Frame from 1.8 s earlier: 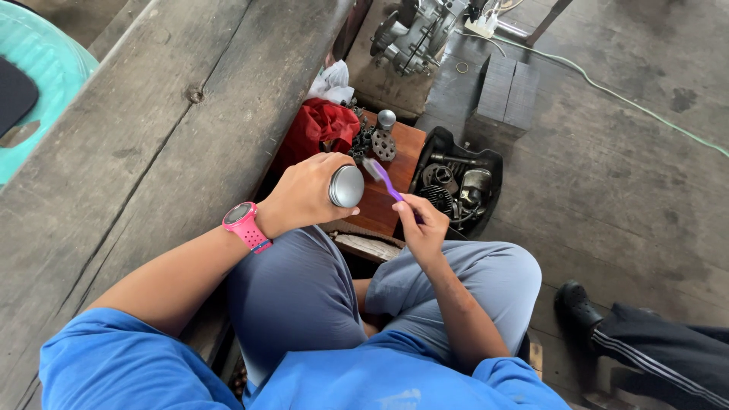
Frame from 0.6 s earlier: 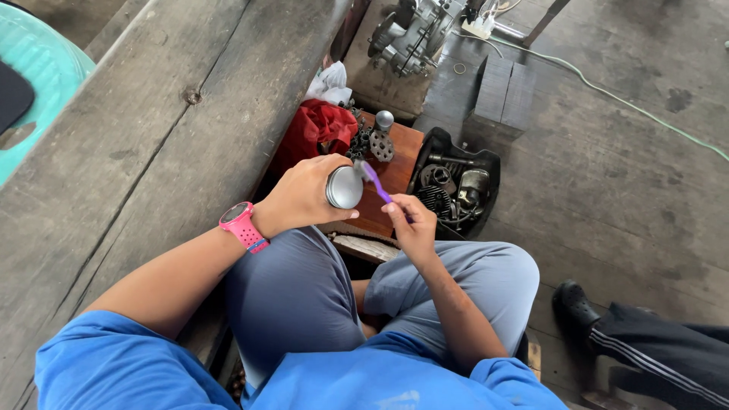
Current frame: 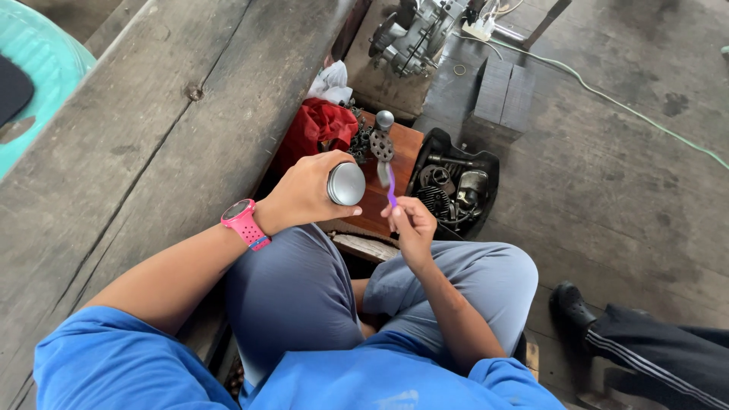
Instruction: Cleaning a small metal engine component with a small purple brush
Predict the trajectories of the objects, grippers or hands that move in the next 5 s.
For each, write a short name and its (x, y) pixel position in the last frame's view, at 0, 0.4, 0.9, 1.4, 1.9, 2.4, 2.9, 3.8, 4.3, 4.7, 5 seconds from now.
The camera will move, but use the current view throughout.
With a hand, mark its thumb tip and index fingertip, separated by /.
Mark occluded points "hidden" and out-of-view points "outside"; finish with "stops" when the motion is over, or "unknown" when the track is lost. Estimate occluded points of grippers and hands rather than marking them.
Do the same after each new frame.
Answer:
purple toothbrush: (392, 191) (382, 194) (387, 194) (387, 202) (378, 206) (377, 202) (384, 189) (379, 195) (386, 189) (384, 189) (382, 200)

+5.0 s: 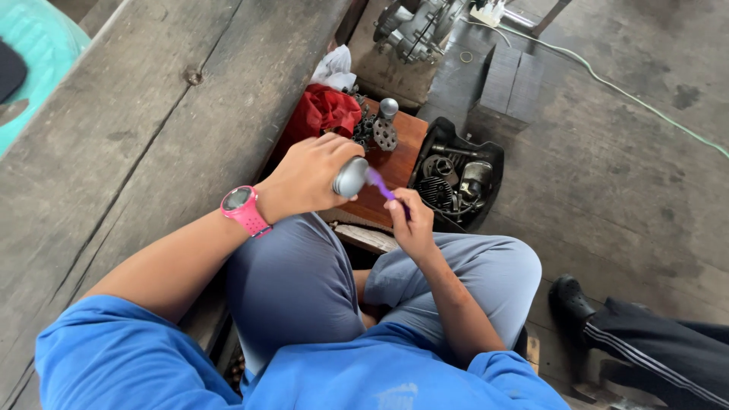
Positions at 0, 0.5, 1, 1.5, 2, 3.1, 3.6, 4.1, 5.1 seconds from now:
silver metal piston: (351, 178) (354, 156) (352, 164) (351, 177) (352, 180) (354, 178) stops
purple toothbrush: (386, 191) (384, 187) (407, 170) (400, 185) (380, 197) (392, 180) stops
left hand: (355, 198)/(361, 155) (366, 158)/(369, 147) (363, 188)/(360, 141) (359, 203)/(361, 155) (358, 211)/(362, 163) (353, 202)/(361, 156) (354, 202)/(362, 155) (359, 196)/(361, 150) (360, 200)/(362, 153)
right hand: (393, 200)/(390, 197) (388, 197)/(379, 197) (411, 185)/(401, 174) (410, 192)/(407, 197) (391, 198)/(391, 201) (402, 189)/(399, 198) (404, 188)/(404, 192) (404, 187)/(405, 188) (404, 191)/(393, 193)

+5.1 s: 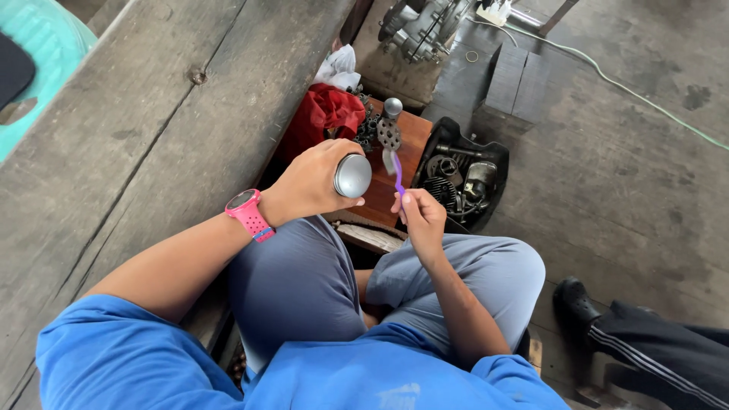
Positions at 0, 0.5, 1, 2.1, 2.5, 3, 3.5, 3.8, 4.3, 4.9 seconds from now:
purple toothbrush: (399, 182) (393, 200) (397, 187) (408, 199) (408, 179) (390, 179) (379, 198) (411, 179) (396, 177) (403, 172)
right hand: (406, 194)/(395, 196) (399, 203)/(393, 201) (405, 195)/(398, 204) (412, 200)/(405, 201) (416, 189)/(403, 195) (400, 190)/(394, 196) (385, 204)/(385, 206) (418, 188)/(407, 193) (406, 186)/(398, 193) (410, 184)/(401, 190)

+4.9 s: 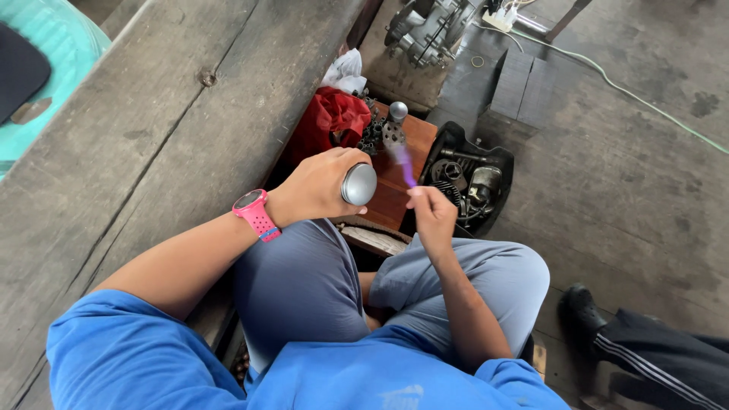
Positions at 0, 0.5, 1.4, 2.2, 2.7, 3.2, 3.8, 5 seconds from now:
purple toothbrush: (409, 175) (393, 195) (414, 184) (380, 209) (385, 205) (416, 206) (408, 207) (398, 205)
right hand: (416, 188)/(407, 193) (399, 201)/(395, 206) (422, 193)/(409, 200) (388, 210)/(386, 214) (394, 207)/(392, 208) (422, 205)/(410, 207) (415, 207)/(404, 208) (408, 203)/(397, 204)

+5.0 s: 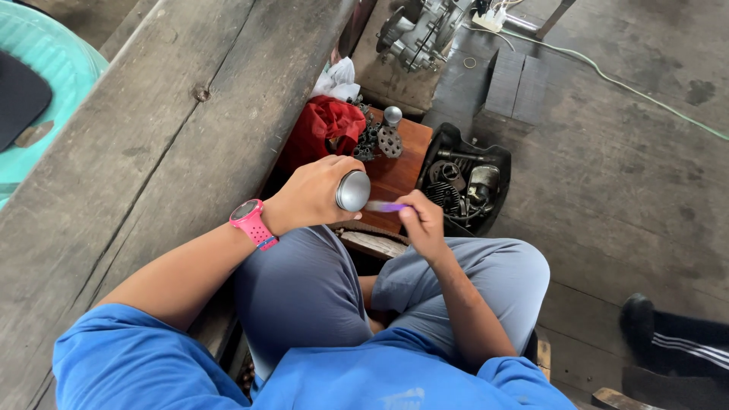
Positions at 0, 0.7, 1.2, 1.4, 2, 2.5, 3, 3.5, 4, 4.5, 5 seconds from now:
purple toothbrush: (393, 207) (387, 196) (381, 202) (396, 184) (395, 184) (389, 197) (389, 185) (383, 200) (408, 210) (425, 204) (414, 181)
right hand: (402, 205)/(392, 206) (393, 200)/(390, 205) (390, 205)/(391, 202) (407, 191)/(406, 196) (405, 193)/(405, 198) (394, 200)/(395, 204) (399, 194)/(398, 203) (393, 205)/(392, 206) (408, 206)/(404, 207) (425, 198)/(421, 211) (418, 191)/(410, 193)

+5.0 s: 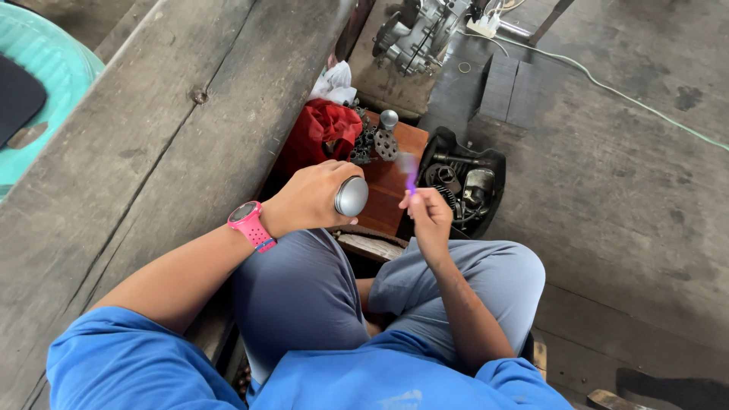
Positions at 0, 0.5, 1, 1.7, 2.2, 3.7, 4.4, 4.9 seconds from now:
purple toothbrush: (411, 183) (402, 175) (381, 203) (394, 180) (387, 189) (412, 196) (382, 204) (394, 200)
right hand: (415, 194)/(407, 196) (408, 191)/(395, 199) (388, 207)/(383, 205) (403, 192)/(402, 202) (402, 192)/(391, 202) (409, 199)/(408, 203) (397, 198)/(396, 196) (400, 201)/(400, 205)

